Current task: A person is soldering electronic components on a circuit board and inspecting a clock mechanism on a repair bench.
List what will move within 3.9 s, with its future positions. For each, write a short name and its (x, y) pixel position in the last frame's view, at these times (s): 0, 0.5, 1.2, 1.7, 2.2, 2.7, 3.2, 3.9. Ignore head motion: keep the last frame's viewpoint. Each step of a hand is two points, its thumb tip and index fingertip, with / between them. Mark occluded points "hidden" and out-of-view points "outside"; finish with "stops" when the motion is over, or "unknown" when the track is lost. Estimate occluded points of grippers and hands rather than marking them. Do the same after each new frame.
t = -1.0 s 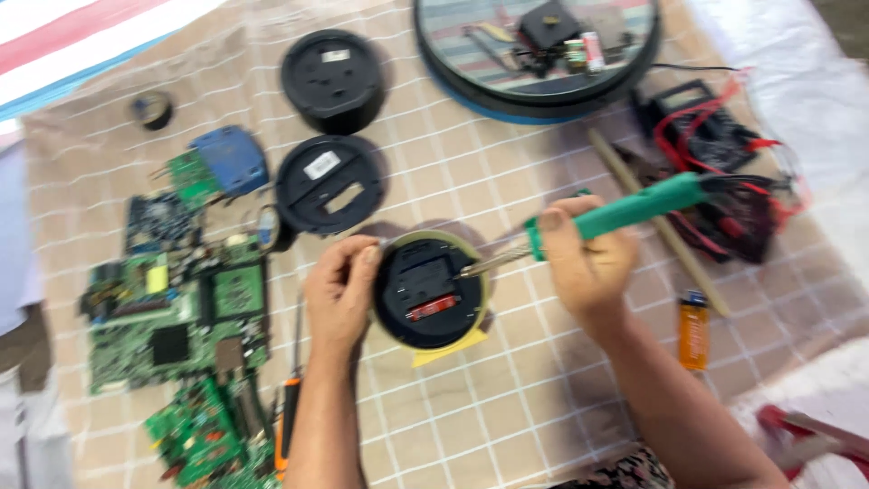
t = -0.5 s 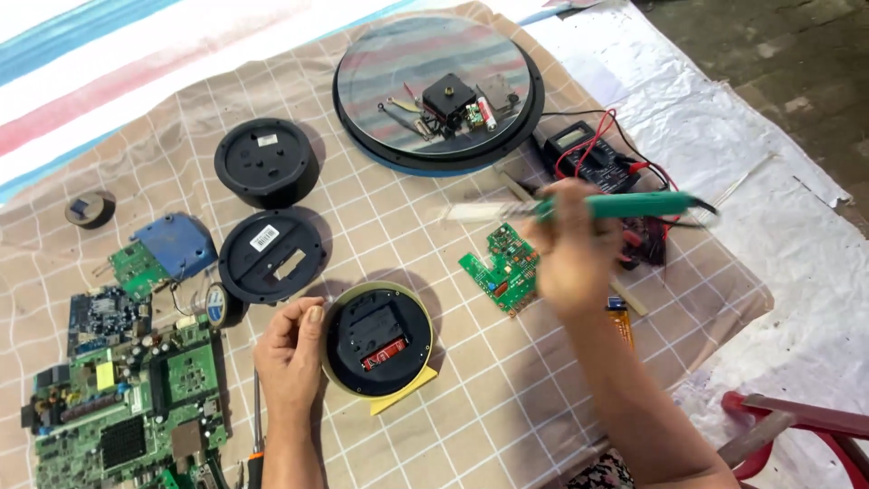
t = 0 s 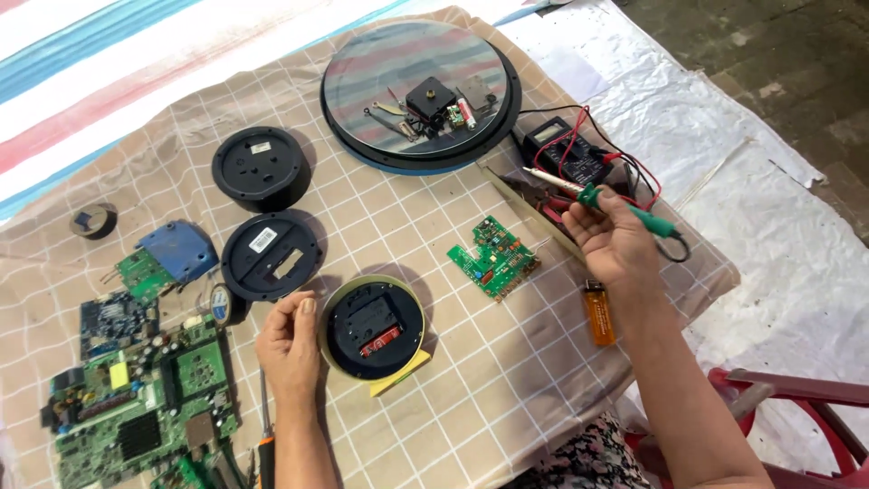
green-handled soldering iron: (607, 205) (580, 217) stops
small yellow clock with black back and red battery: (372, 329) (372, 329) (383, 331) (407, 296) (406, 301) (386, 329) stops
left hand: (307, 303)/(310, 295) (313, 304)/(323, 300) (316, 309)/(325, 304) (310, 317)/(288, 298) (328, 302)/(295, 282) (380, 363)/(341, 331) stops
right hand: (603, 197)/(601, 192) (578, 238)/(567, 243) (418, 384)/(418, 360) (441, 355)/(440, 317) (438, 357)/(443, 326) (443, 360)/(437, 316) (415, 352)/(375, 309) (412, 348)/(373, 318)

